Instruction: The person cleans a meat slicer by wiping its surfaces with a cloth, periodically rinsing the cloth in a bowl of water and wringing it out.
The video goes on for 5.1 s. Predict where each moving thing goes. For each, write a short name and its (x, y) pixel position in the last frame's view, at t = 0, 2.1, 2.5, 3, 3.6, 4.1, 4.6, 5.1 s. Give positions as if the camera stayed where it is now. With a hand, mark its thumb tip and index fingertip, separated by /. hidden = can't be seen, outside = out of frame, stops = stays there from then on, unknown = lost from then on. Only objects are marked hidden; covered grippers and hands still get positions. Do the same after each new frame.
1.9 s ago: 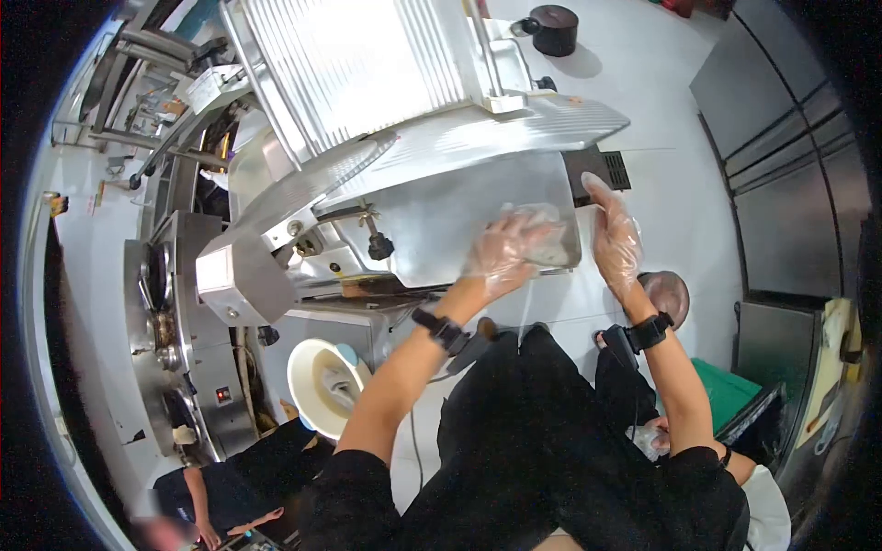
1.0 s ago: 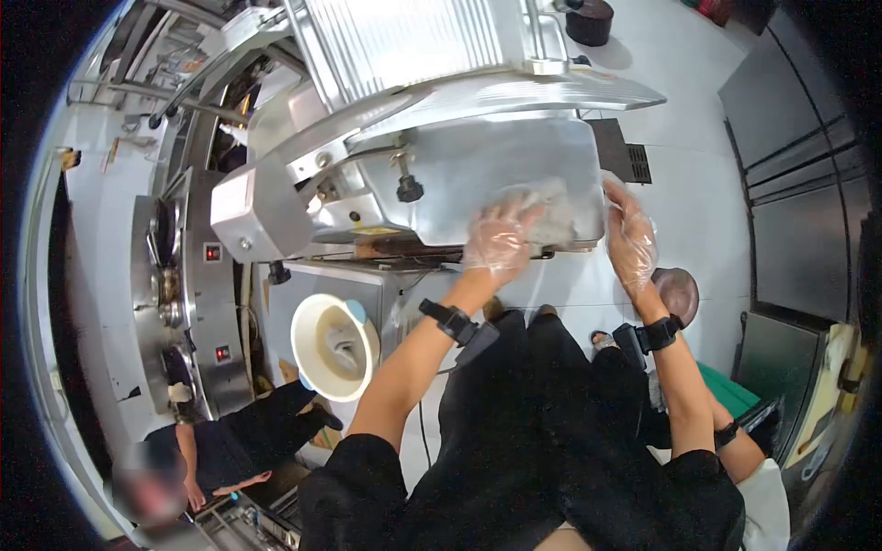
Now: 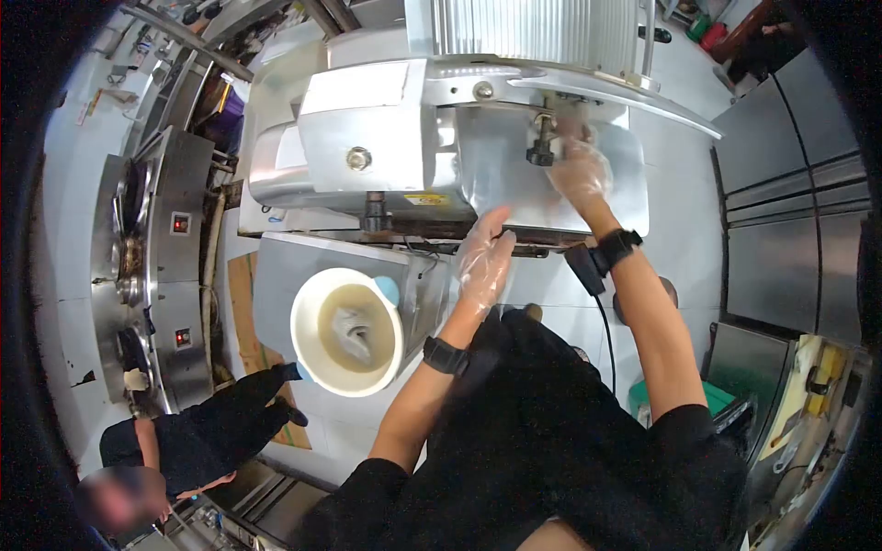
off-white cleaning cloth: (571, 134) (543, 237) (456, 251) (458, 203) (427, 202) (457, 241) (451, 221) (479, 282)
left hand: (513, 236)/(508, 210) (486, 258)/(482, 241) (469, 256)/(438, 218) (465, 209)/(462, 168) (432, 206)/(413, 176) (448, 234)/(426, 229) (457, 217)/(431, 208) (474, 260)/(460, 249)
right hand: (543, 144)/(566, 119) (561, 238)/(545, 227) (468, 240)/(464, 234) (528, 217)/(525, 205) (543, 232)/(539, 217) (553, 238)/(548, 225) (536, 247)/(532, 235) (487, 270)/(491, 250)

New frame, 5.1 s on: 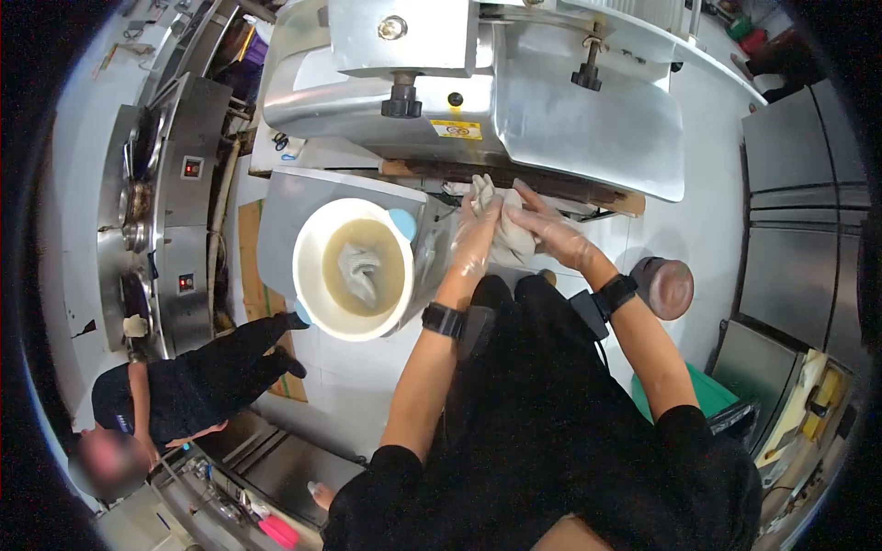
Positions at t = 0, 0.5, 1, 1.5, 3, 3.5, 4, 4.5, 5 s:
off-white cleaning cloth: (502, 225) (508, 200) (454, 175) (551, 198) (510, 216) (591, 118) (580, 125) stops
gray wet rag: (360, 271) (360, 271) (360, 271) (360, 271) (360, 271) (360, 271) (360, 271) (373, 264) (378, 247)
left hand: (498, 200)/(483, 190) (445, 240)/(432, 203) (391, 185)/(393, 164) (400, 183)/(409, 166) (419, 215)/(425, 196) (328, 261)/(318, 241) (310, 266)/(303, 255) (363, 257)/(367, 232) (362, 244)/(363, 237)
right hand: (512, 209)/(517, 194) (508, 186)/(503, 182) (454, 161)/(447, 161) (548, 192)/(548, 175) (508, 232)/(510, 210) (571, 158)/(605, 141) (400, 275)/(418, 278) (400, 231)/(409, 204) (385, 283)/(390, 279)

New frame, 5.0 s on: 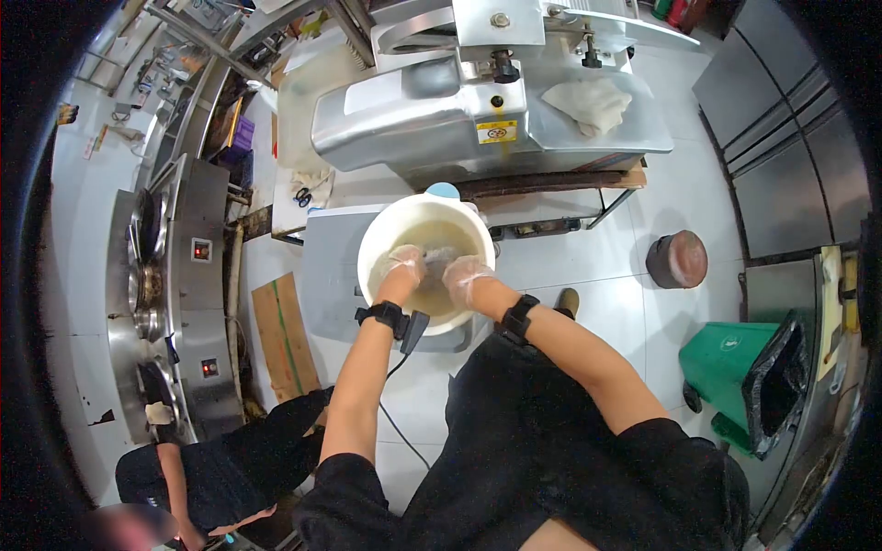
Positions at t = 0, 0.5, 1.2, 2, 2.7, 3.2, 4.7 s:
gray wet rag: (437, 262) (436, 260) (427, 268) (438, 268) (436, 266) (426, 263) (415, 252)
left hand: (419, 264)/(417, 259) (431, 255)/(427, 243) (403, 245)/(433, 235) (413, 228)/(432, 227) (419, 238)/(421, 229) (413, 246)/(419, 239) (425, 252)/(401, 233)
right hand: (455, 290)/(456, 288) (435, 223)/(419, 225) (420, 247)/(426, 243) (431, 228)/(416, 228) (425, 233)/(425, 247) (427, 228)/(434, 215) (455, 239)/(454, 227)

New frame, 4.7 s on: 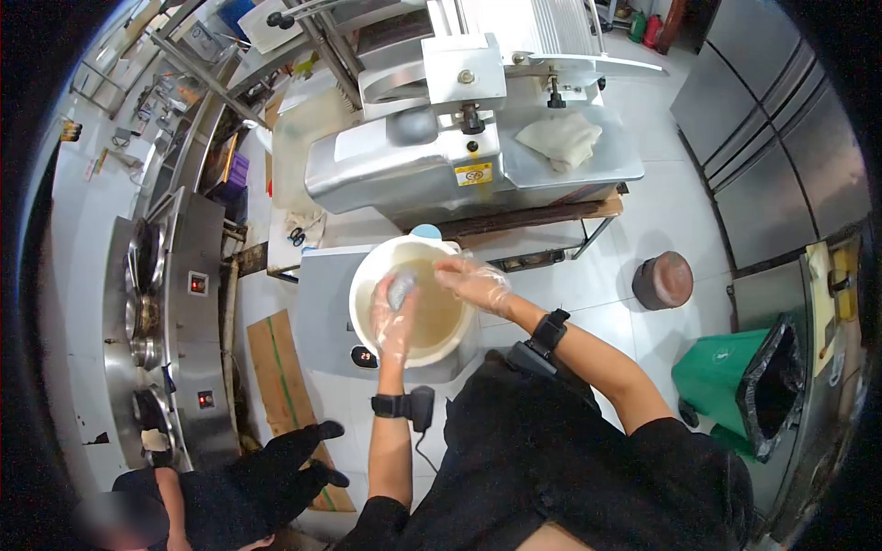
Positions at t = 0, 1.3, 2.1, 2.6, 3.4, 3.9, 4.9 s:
off-white cleaning cloth: (561, 141) (528, 185) (466, 174) (452, 161) (476, 174) (512, 177) (508, 184)
gray wet rag: (401, 289) (420, 318) stops
left hand: (410, 289)/(387, 272) (547, 201)/(501, 178) (467, 162)/(442, 138) (460, 151)/(437, 136) (464, 157)/(439, 145) (502, 154)/(477, 139) (507, 173)/(490, 150)
right hand: (437, 276)/(437, 265) (544, 175)/(537, 183) (534, 174)/(531, 168) (532, 164)/(527, 168) (486, 164)/(474, 165) (519, 163)/(507, 162) (518, 195)/(507, 193)

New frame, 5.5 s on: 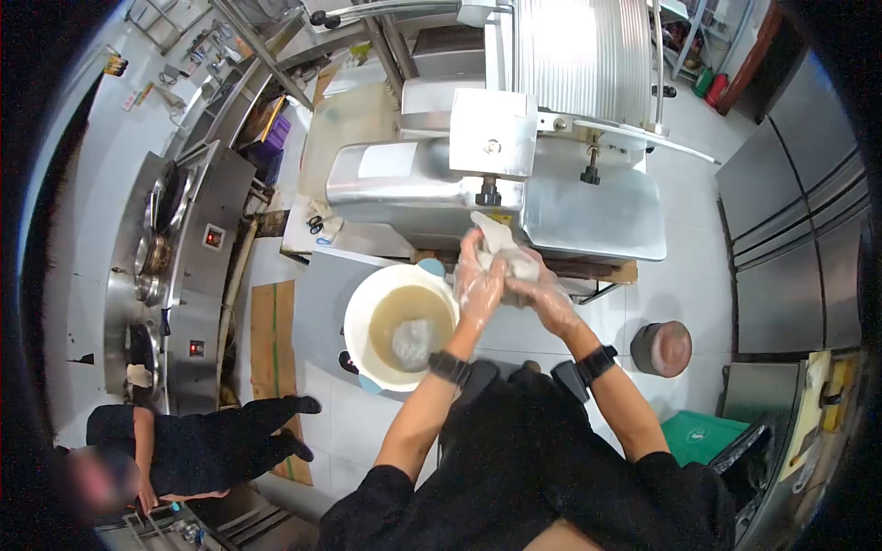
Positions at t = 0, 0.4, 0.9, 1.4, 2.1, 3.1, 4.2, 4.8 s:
off-white cleaning cloth: (504, 256) (570, 265) (527, 122) (509, 95) (498, 115) (504, 253) (442, 154) (451, 163)
left hand: (502, 254)/(481, 232) (546, 279)/(540, 252) (491, 204)/(465, 183) (501, 198)/(474, 182) (501, 205)/(475, 183) (537, 311)/(465, 221) (399, 175)/(467, 121) (409, 186)/(482, 136)
right hand: (509, 281)/(516, 249) (557, 281)/(564, 224) (560, 140)/(506, 106) (531, 97)/(490, 89) (533, 122)/(479, 119) (509, 260)/(513, 217) (593, 205)/(565, 197) (591, 201)/(561, 198)

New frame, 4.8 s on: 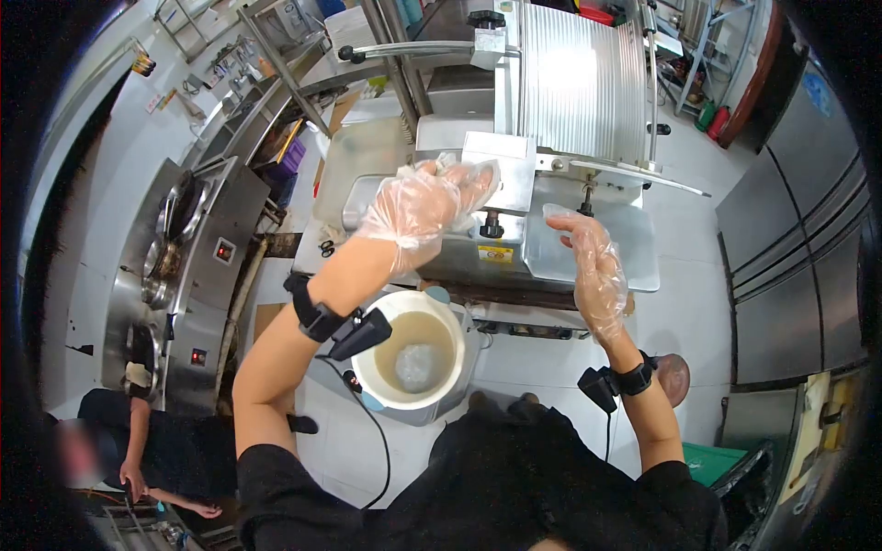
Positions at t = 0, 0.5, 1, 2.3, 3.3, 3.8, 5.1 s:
off-white cleaning cloth: (462, 196) (460, 220) (524, 287) (545, 286) (540, 255) (528, 258) (478, 199)
left hand: (425, 214)/(489, 173) (423, 250)/(481, 199) (522, 310)/(499, 245) (547, 271)/(540, 246) (476, 250)/(483, 242) (473, 253)/(481, 246) (478, 214)/(481, 188)
right hand: (580, 230)/(555, 228) (575, 244)/(553, 241) (535, 299)/(541, 259) (556, 296)/(568, 252) (524, 189)/(523, 175) (517, 212)/(517, 198) (517, 273)/(514, 270)

